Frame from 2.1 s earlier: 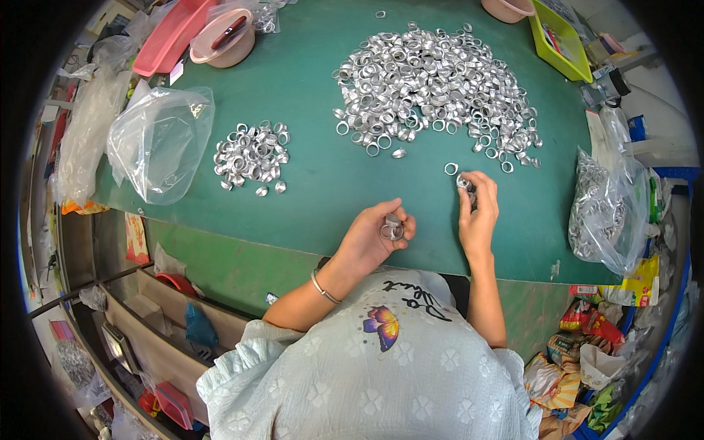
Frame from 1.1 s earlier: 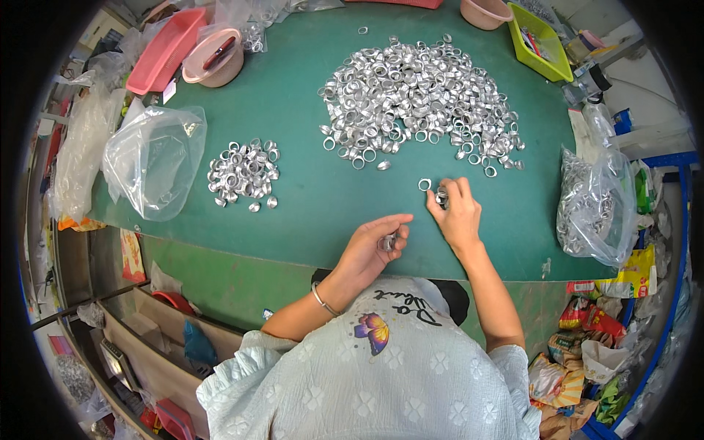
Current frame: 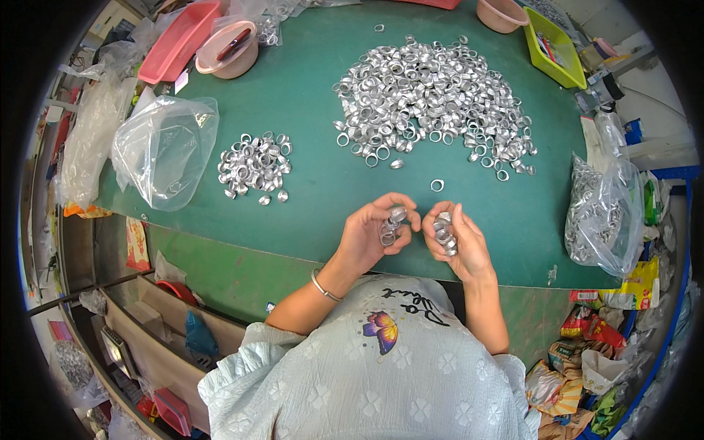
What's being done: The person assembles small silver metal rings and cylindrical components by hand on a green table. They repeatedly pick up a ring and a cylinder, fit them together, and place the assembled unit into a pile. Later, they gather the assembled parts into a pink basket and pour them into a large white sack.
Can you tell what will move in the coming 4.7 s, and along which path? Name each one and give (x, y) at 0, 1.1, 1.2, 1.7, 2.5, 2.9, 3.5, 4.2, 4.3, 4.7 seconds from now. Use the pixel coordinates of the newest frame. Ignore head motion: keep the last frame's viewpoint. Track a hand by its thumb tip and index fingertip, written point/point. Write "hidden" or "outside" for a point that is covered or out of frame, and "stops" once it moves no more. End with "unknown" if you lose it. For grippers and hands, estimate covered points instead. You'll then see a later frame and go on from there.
bunch of silver rings: (391, 228) (398, 228) (399, 227) (394, 235) (402, 238) (404, 243) (411, 241) (410, 247) (410, 248) (404, 238)
bunch of silver rings: (444, 232) (439, 229) (432, 233) (452, 233) (456, 245) (452, 225) (465, 215) (439, 232) stops
left hand: (390, 203)/(418, 202) (418, 222)/(426, 217) (424, 231)/(428, 225) (401, 212)/(409, 224) (411, 212)/(426, 224) (425, 228)/(429, 242) (415, 212)/(435, 230) (418, 218)/(440, 230) (424, 220)/(443, 230) (429, 235)/(442, 229)
right hand: (459, 203)/(432, 210) (431, 230)/(429, 198) (426, 238)/(423, 200) (452, 212)/(449, 201) (456, 216)/(442, 202) (460, 215)/(450, 198) (478, 212)/(466, 194) (436, 236)/(435, 208) (434, 240)/(436, 209) (439, 244)/(456, 214)

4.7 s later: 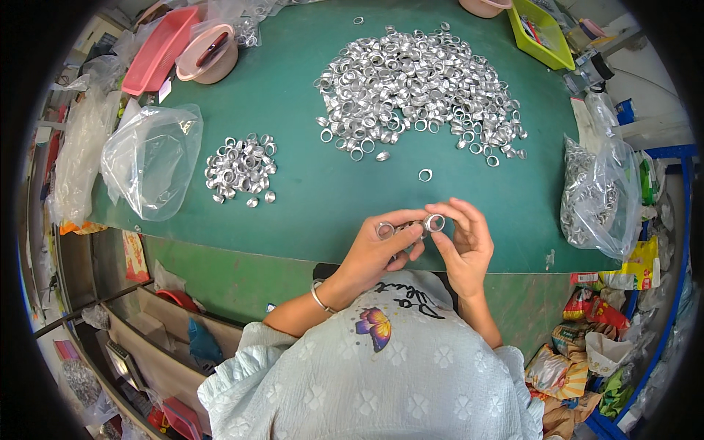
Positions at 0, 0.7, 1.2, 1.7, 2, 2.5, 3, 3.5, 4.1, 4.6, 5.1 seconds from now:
bunch of silver rings: (394, 231) (393, 233) (390, 236) (397, 229) (293, 188) (252, 173) hidden hidden hidden hidden hidden
bunch of silver rings: (435, 223) (425, 228) (437, 226) (419, 224) hidden hidden hidden hidden hidden hidden hidden
silver ring: (425, 175) (425, 175) (425, 175) (425, 175) (425, 175) (425, 175) (425, 175) (422, 175) (431, 218) (415, 231) (414, 235)
bunch of silver rings: hidden hidden hidden hidden hidden (480, 148) (455, 176) (457, 177) (451, 222) (439, 230) (445, 235)
left hand: (419, 227)/(432, 220) (420, 240)/(422, 227) (423, 244)/(421, 232) (418, 234)/(421, 212) (301, 185)/(302, 169) (271, 169)/(258, 157) (296, 170)/(277, 149) (416, 189)/(424, 166) (420, 225)/(430, 204) (433, 239)/(441, 213) (437, 241)/(446, 221)
right hand: (430, 236)/(446, 203) (433, 238)/(437, 217) (446, 235)/(433, 213) (429, 233)/(426, 222) (493, 159)/(508, 139) (457, 172)/(473, 148) (449, 197)/(459, 173) (460, 188)/(464, 172) (440, 237)/(451, 210) (431, 241)/(442, 220) (431, 251)/(439, 226)

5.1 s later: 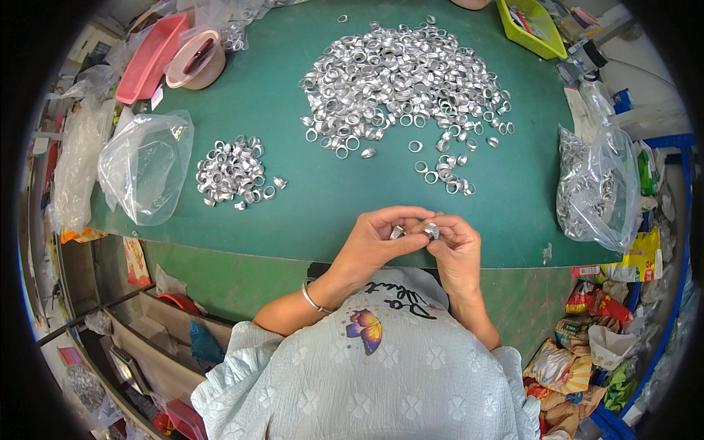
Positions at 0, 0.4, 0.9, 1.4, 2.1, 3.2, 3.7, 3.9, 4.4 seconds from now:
bunch of silver rings: (431, 231) (406, 229) (414, 226) (408, 234) (400, 227) (396, 220) (407, 215) (407, 219) (413, 225)
left hand: (422, 237)/(432, 216) (407, 211)/(424, 221) (438, 233)/(443, 211) (414, 213)/(428, 217) (406, 207)/(411, 209) (399, 202)/(414, 202) (426, 222)/(428, 201) (411, 205)/(430, 198) (418, 214)/(428, 213)
right hand: (417, 247)/(425, 221) (470, 199)/(477, 184) (459, 214)/(441, 216) (463, 197)/(468, 185) (442, 185)/(454, 165) (456, 213)/(439, 200) (428, 232)/(429, 209) (438, 224)/(435, 203) (424, 228)/(425, 197)

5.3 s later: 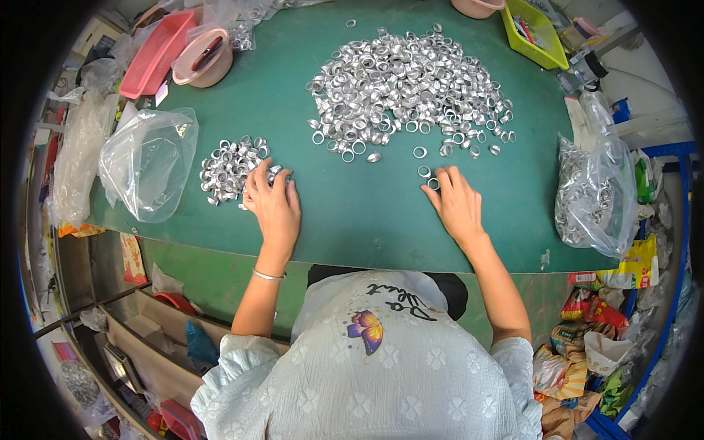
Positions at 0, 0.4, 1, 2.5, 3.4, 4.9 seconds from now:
bunch of silver rings: (440, 179) (450, 198) (423, 227) (435, 222) (422, 233) (415, 228)
left hand: (290, 185)/(287, 173) (353, 207)/(354, 189) (393, 201)/(405, 197) (419, 219)/(431, 220) (421, 238)/(430, 228) (427, 217)/(432, 219)
right hand: (427, 188)/(437, 175) (467, 173)/(444, 177) (437, 206)/(412, 209) (442, 221)/(426, 200) (421, 246)/(430, 219) (454, 209)/(447, 190)

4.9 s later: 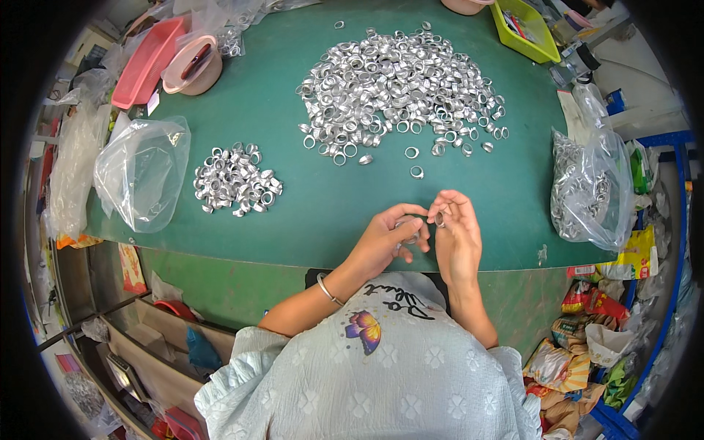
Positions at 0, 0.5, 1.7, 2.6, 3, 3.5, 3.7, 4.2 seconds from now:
bunch of silver rings: (409, 229) (388, 228) (390, 232) (202, 178) hidden hidden hidden hidden
left hand: (421, 217)/(427, 219) (397, 210)/(409, 201) (390, 207)/(414, 213) (199, 168)/(197, 163) (207, 166)/(210, 163) (192, 188)/(188, 182) (192, 191)/(188, 181) (275, 217)/(276, 207)
right hand: (448, 209)/(441, 189) (414, 179)/(424, 147) (443, 204)/(432, 196) (404, 221)/(403, 218) (420, 197)/(421, 192) (353, 104)/(365, 69) (359, 115)/(370, 85) (389, 147)/(387, 126)

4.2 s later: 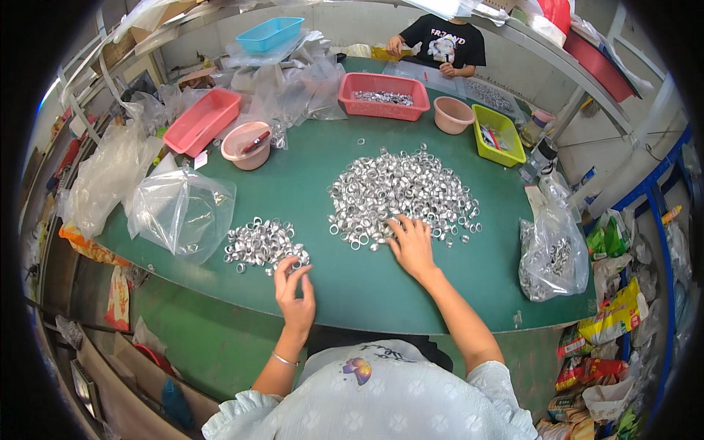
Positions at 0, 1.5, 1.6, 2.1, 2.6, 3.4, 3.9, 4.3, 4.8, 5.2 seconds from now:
bunch of silver rings: hidden (429, 254) (433, 256) (420, 276) (425, 277) (422, 288) (410, 277) (408, 282) (405, 277) (395, 278)
left hand: (304, 277)/(308, 268) (402, 272)/(405, 255) (402, 269)/(405, 250) (408, 269)/(413, 256) (410, 282)/(410, 270) (417, 287)/(419, 276) (402, 271)/(405, 262) (414, 285)/(417, 272) (397, 267)/(410, 266) (395, 276)/(398, 268)
right hand: (391, 240)/(391, 224) (430, 235)/(425, 233) (435, 235)/(428, 237) (425, 262)/(409, 263) (431, 266)/(420, 256) (422, 275)/(410, 265) (429, 275)/(423, 261) (418, 278)/(415, 269) (431, 273)/(421, 266) (418, 285)/(418, 274)

